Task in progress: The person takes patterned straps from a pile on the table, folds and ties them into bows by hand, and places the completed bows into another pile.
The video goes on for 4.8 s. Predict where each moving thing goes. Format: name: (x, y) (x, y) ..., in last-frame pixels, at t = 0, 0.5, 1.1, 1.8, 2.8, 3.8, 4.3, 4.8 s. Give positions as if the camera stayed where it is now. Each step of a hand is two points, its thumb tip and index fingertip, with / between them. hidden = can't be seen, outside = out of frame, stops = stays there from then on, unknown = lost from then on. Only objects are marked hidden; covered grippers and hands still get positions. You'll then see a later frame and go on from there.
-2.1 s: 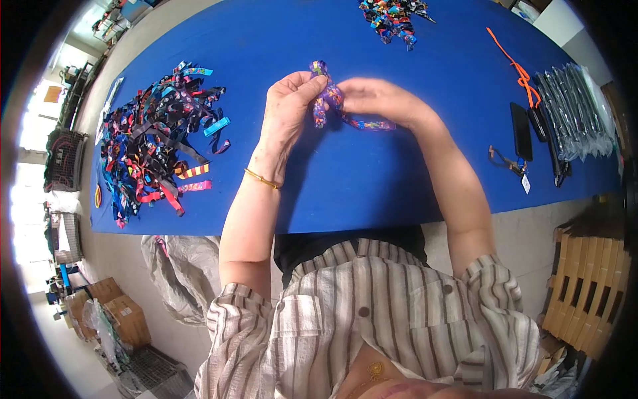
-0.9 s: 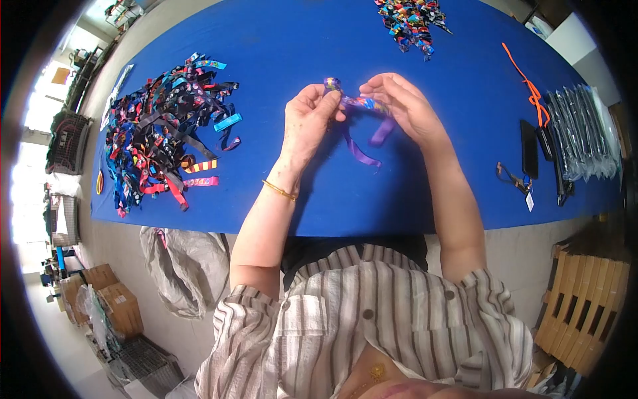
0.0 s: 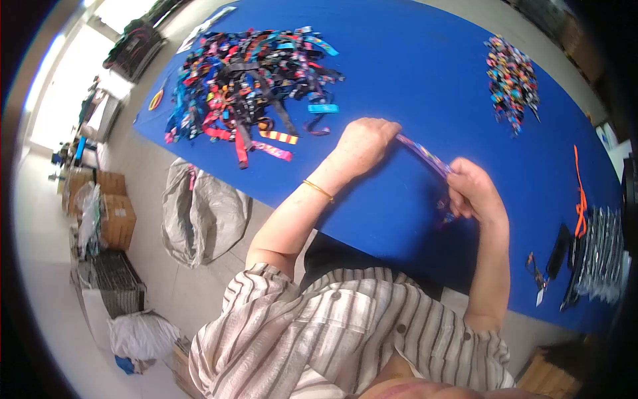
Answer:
purple patterned strap: (425, 155) (392, 148) (401, 146) (373, 147) (156, 113) (160, 116) stops
turquoise floral strap: hidden hidden hidden hidden hidden (168, 79) (169, 57) (186, 19)
left hand: (385, 139)/(397, 128) (331, 130)/(335, 123) (325, 121)/(327, 116) (374, 173)/(381, 153) (151, 115)/(149, 115) (160, 86)/(161, 89) (140, 31)/(145, 31) outside
right hand: (451, 173)/(453, 182) (444, 174)/(445, 181) (475, 177)/(476, 183) (384, 169)/(386, 166) (376, 139)/(374, 136) unknown

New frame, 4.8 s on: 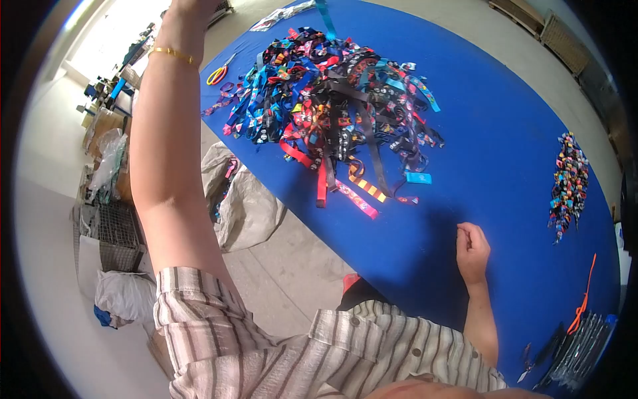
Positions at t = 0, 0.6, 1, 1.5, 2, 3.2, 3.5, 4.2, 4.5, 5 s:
turquoise floral strap: (324, 14) (470, 259) (468, 254) (471, 257) (473, 261) (474, 260) (474, 258) (480, 264) stops
left hand: outside (471, 273)/(471, 275) (441, 248)/(437, 253) (437, 233)/(434, 234) (442, 222)/(436, 221) (428, 228)/(423, 224) (358, 300)/(353, 306) (378, 266)/(379, 260) (366, 287)/(366, 279) (428, 189)/(428, 181)
right hand: (462, 230)/(462, 227) (493, 292)/(473, 276) (501, 295)/(497, 301) (520, 303)/(520, 308) (525, 309)/(527, 311) (534, 312)/(538, 311) (526, 295)/(528, 292) (446, 282)/(448, 281) (446, 281)/(448, 280) (449, 285)/(451, 283)

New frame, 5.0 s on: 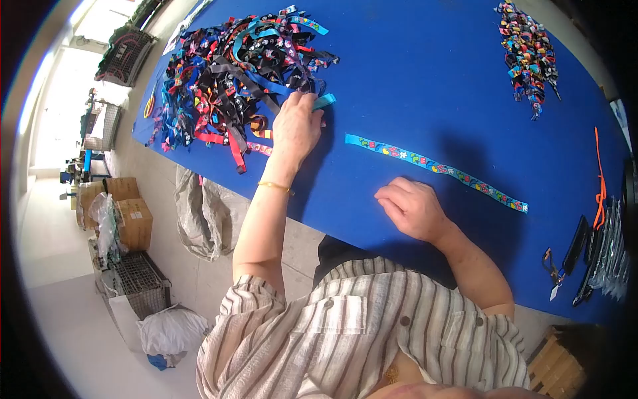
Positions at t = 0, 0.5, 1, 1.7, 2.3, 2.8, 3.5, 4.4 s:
short light blue strap: (323, 101) (352, 94) (419, 171) (390, 154) (409, 149) (396, 165) (398, 191) (335, 264)
left hand: (317, 107)/(314, 100) (348, 91)/(353, 103) (428, 161)/(426, 169) (375, 110)/(385, 118) (404, 122)/(414, 129) (361, 103)/(374, 109) (402, 198)/(403, 199) (325, 270)/(332, 273)
right hand: (385, 201)/(385, 198) (395, 193)/(395, 191) (443, 168)/(441, 161) (421, 200)/(422, 195) (416, 195)/(415, 177) (433, 185)/(438, 183) (432, 188)/(428, 184) (379, 227)/(372, 226)

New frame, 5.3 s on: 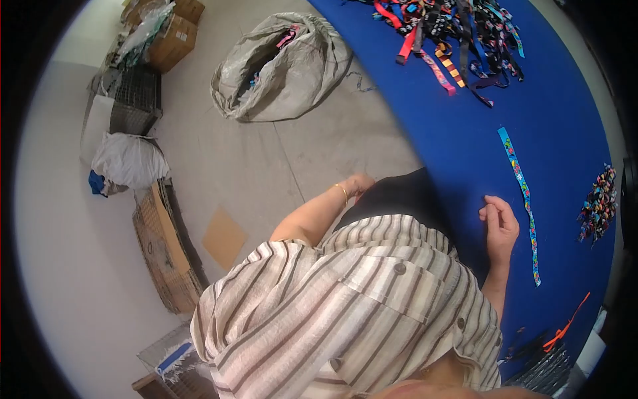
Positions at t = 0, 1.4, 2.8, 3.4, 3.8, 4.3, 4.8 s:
short light blue strap: hidden (386, 120) (309, 128) (302, 97) (309, 98) (311, 100) (291, 89)
blue and yellow patterned strap: (359, 85) (359, 85) (359, 85) (359, 85) (359, 85) (358, 86) (351, 100)
left hand: (373, 189)/(374, 191) (383, 123)/(384, 128) (310, 136)/(304, 135) (300, 100)/(296, 102) (309, 101)/(307, 101) (306, 107)/(305, 103) (289, 90)/(293, 91)
right hand: (490, 205)/(487, 199) (450, 214)/(466, 184) (373, 163)/(367, 146) (339, 122)/(340, 117) (355, 110)/(358, 107) (351, 95)/(353, 91) (342, 110)/(343, 110)

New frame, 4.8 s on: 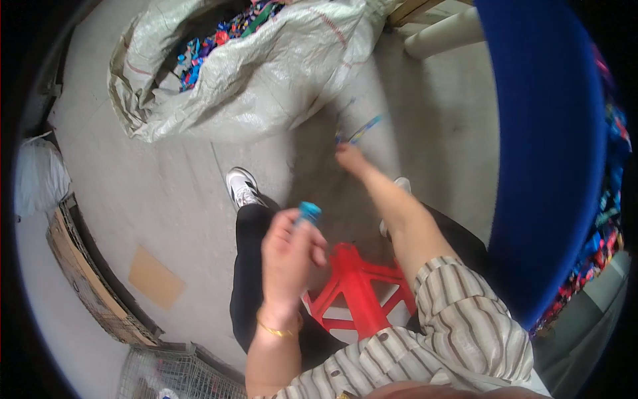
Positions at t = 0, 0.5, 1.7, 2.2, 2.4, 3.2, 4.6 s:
short light blue strap: (308, 212) (125, 62) hidden hidden hidden hidden hidden
blue and yellow patterned strap: (351, 134) hidden outside (487, 364) stops
left hand: (306, 221)/(312, 219) (292, 192)/(283, 179) outside (502, 362)/(503, 357) (510, 354)/(509, 350) (518, 350)/(518, 346) (513, 357)/(513, 357)
right hand: (338, 153)/(336, 149) (337, 247)/(333, 237) outside (482, 380)/(481, 379) (480, 382)/(481, 382) (476, 385)/(478, 384) (476, 384)/(477, 388)

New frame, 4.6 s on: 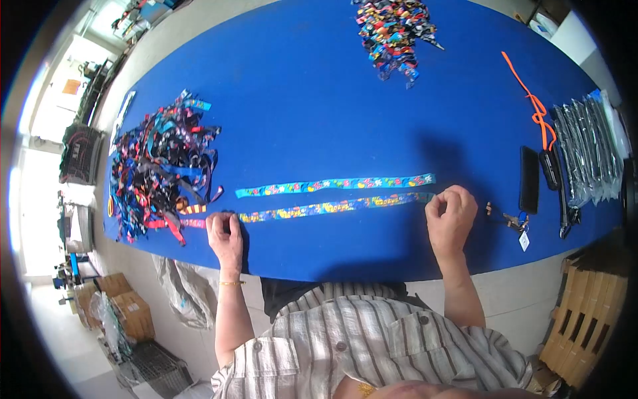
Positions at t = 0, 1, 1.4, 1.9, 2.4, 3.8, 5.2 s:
blue and yellow patterned strap: (329, 207) (329, 207) (329, 207) (352, 203) (322, 175) (347, 138) (306, 131)
left hand: (233, 217)/(230, 219) (229, 221)/(227, 220) (265, 225)/(263, 215) (273, 219)/(272, 213) (275, 157)/(281, 155) (326, 147)/(334, 135) (280, 127)/(290, 127)
right hand: (439, 199)/(444, 201) (441, 203)/(446, 205) (354, 206)/(360, 208) (285, 230)/(286, 223) (290, 166)/(288, 176) (334, 129)/(339, 126) (316, 150)/(320, 140)

